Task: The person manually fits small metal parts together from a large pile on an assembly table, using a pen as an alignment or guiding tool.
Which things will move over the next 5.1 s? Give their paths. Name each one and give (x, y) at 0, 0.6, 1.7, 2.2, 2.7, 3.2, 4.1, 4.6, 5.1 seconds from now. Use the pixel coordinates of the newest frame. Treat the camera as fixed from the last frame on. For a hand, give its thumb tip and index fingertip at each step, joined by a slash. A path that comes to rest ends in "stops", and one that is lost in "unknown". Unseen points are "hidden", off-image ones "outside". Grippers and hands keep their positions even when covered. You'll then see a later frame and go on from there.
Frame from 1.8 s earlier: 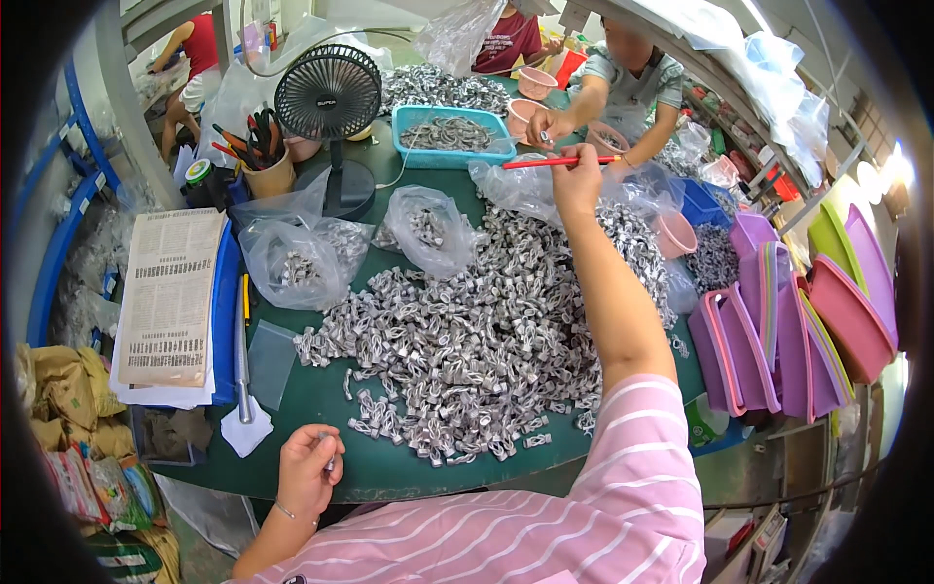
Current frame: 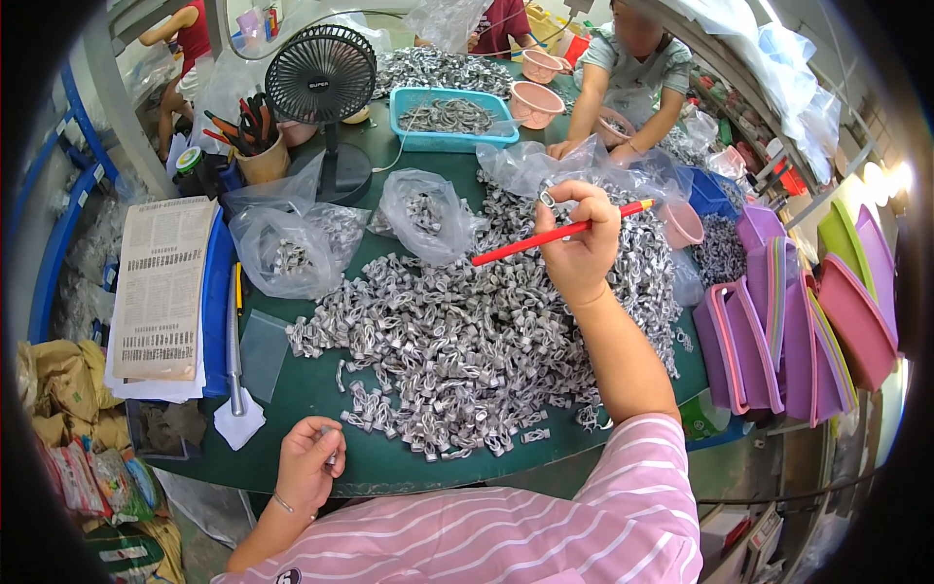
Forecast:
red pencil: (560, 232) (613, 186) (602, 199) (450, 401) (399, 461) (394, 464) (413, 475) (414, 455) (388, 437)
bunch of small metal parts: (331, 454) (331, 461) (338, 451) (336, 440) (324, 445) (301, 458) (311, 465) (305, 463) hidden
silver metal clasp: (547, 199) (555, 182) (554, 192) (380, 378) (357, 438) (332, 446) (332, 453) (334, 447) hidden
left hand: (334, 432)/(334, 428) (335, 437)/(334, 431) (326, 430)/(339, 428) (323, 416)/(336, 410) (339, 450)/(334, 429) (314, 460)/(310, 441) (337, 465)/(324, 450) (320, 462)/(309, 452) (204, 508)/(199, 502)
right hand: (540, 207)/(573, 215) (579, 172)/(591, 173) (574, 184)/(581, 191) (400, 372)/(419, 367) (370, 454)/(398, 444) (374, 461)/(356, 423) (354, 455)/(369, 455) (375, 406)/(367, 396) (373, 416)/(377, 401)

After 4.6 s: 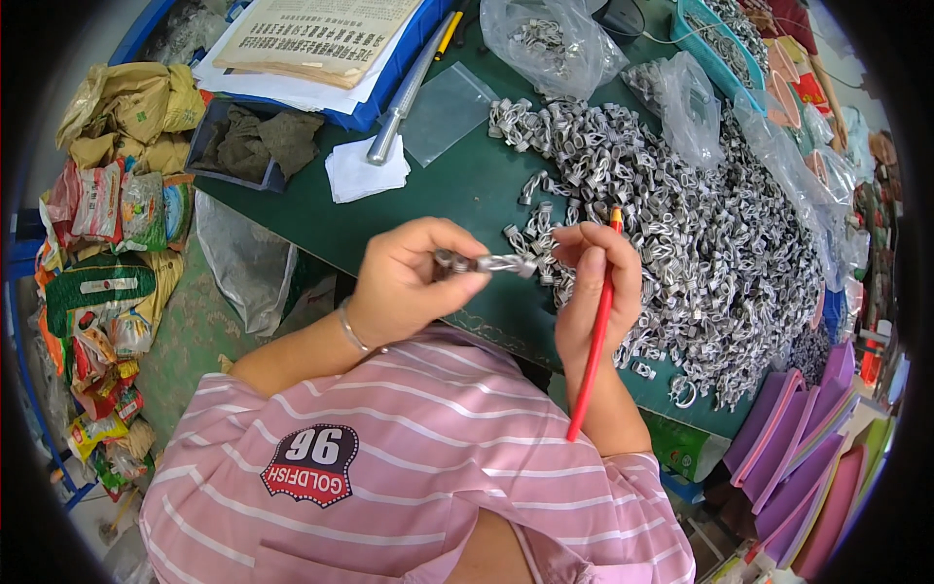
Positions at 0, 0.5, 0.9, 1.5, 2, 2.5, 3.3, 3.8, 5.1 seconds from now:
red pencil: (595, 328) (538, 284) (576, 308) (607, 327) (582, 348) (533, 268) (863, 257) hidden (577, 332)
silver metal clasp: hidden hidden hidden (538, 279) (530, 282) (456, 235) (453, 237) (454, 246) (477, 262)
silver metal clasp: hidden hidden hidden hidden hidden (511, 242) (495, 255) (498, 262) (534, 279)
left hand: (469, 272)/(467, 253) (233, 256)/(230, 247) (443, 242)/(448, 215) (517, 282)/(531, 258) (513, 273)/(532, 264) (486, 240)/(492, 229) (481, 258)/(481, 237) (485, 265)/(482, 243) (504, 271)/(517, 258)
right hand: (590, 249)/(587, 232) (534, 252)/(558, 241) (557, 250)/(574, 256) (555, 283)/(582, 277) (534, 299)/(581, 298) (545, 242)/(546, 235) (846, 238)/(836, 248) (817, 280)/(816, 283) (531, 302)/(597, 303)

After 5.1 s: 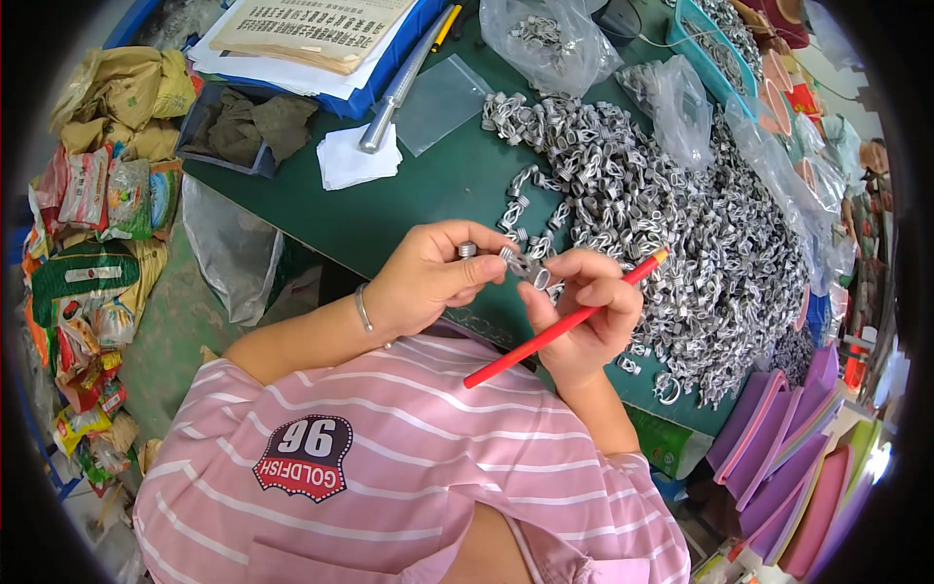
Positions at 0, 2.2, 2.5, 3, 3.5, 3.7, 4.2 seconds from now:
red pencil: (566, 321) (538, 242) (603, 280) (551, 293) (555, 303) (524, 239) (555, 287)
silver metal clasp: (467, 251) hidden (445, 184) (445, 251) (436, 267) (422, 249) (446, 246)
silver metal clasp: hidden hidden (533, 220) (514, 245) (465, 252) hidden hidden
right hand: (521, 291)/(587, 293) (531, 234)/(543, 227) (573, 225)/(594, 228) (527, 261)/(557, 260) (523, 255)/(556, 264) (512, 228)/(534, 220) (526, 245)/(550, 252)

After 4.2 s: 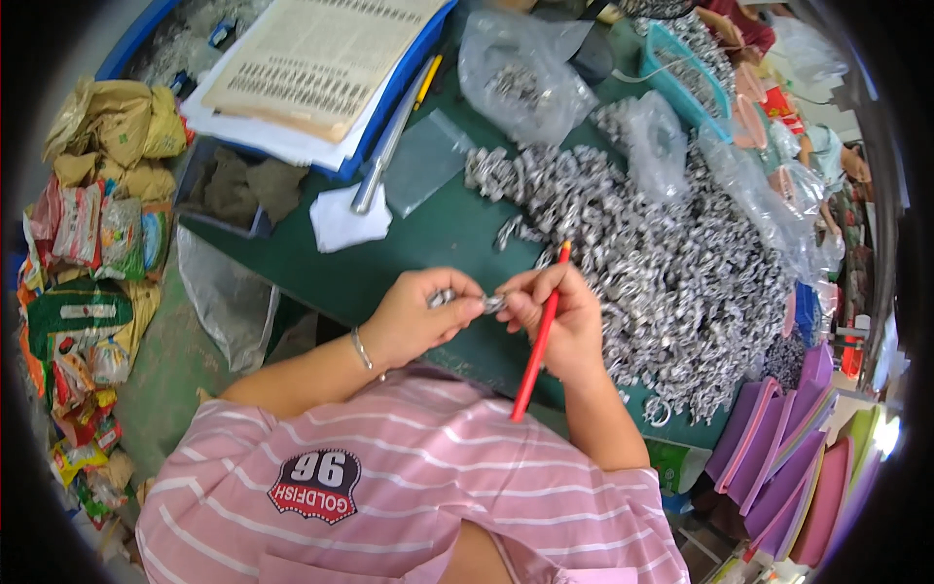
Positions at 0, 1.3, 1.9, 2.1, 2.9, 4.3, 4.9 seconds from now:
red pencil: (543, 333) (566, 326) (565, 350) (563, 359) (536, 311) (556, 364) (536, 331)
silver metal clasp: (439, 299) (462, 295) (457, 297) (459, 299) hidden hidden hidden
silver metal clasp: (493, 304) (522, 278) (527, 306) (526, 317) hidden hidden hidden
silver metal clasp: hidden hidden hidden hidden hidden (520, 320) (452, 293)
left hand: (479, 304)/(478, 303) (498, 279)/(505, 265) (508, 317)/(513, 293) (503, 307)/(514, 297) (218, 265)/(208, 260) (494, 307)/(505, 300) (488, 305)/(487, 285)
right hand: (514, 296)/(537, 301) (548, 274)/(561, 283) (536, 324)/(573, 323) (526, 335)/(574, 331) (535, 301)/(547, 297) (516, 338)/(566, 347) (523, 312)/(538, 314)

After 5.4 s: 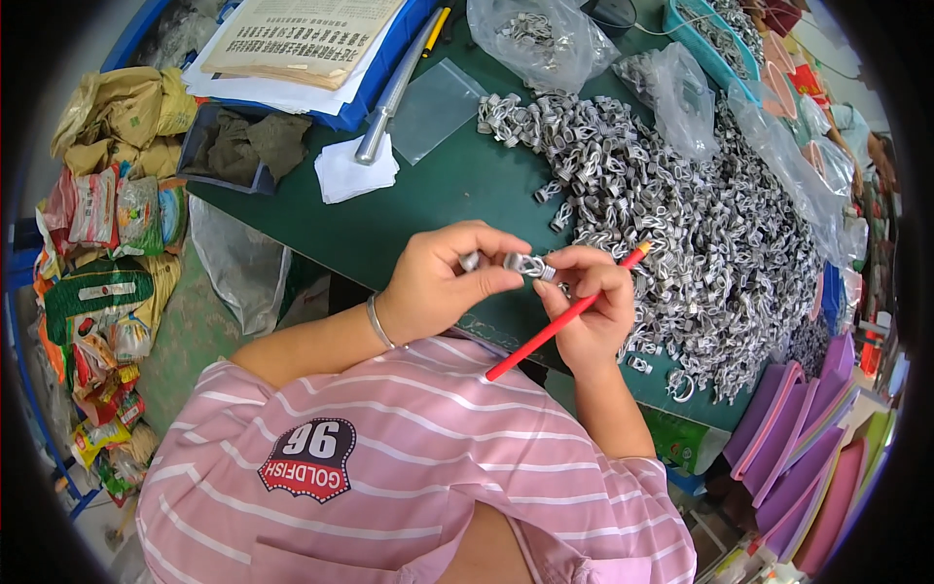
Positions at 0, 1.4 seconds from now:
silver metal clasp: (528, 266) (481, 262)

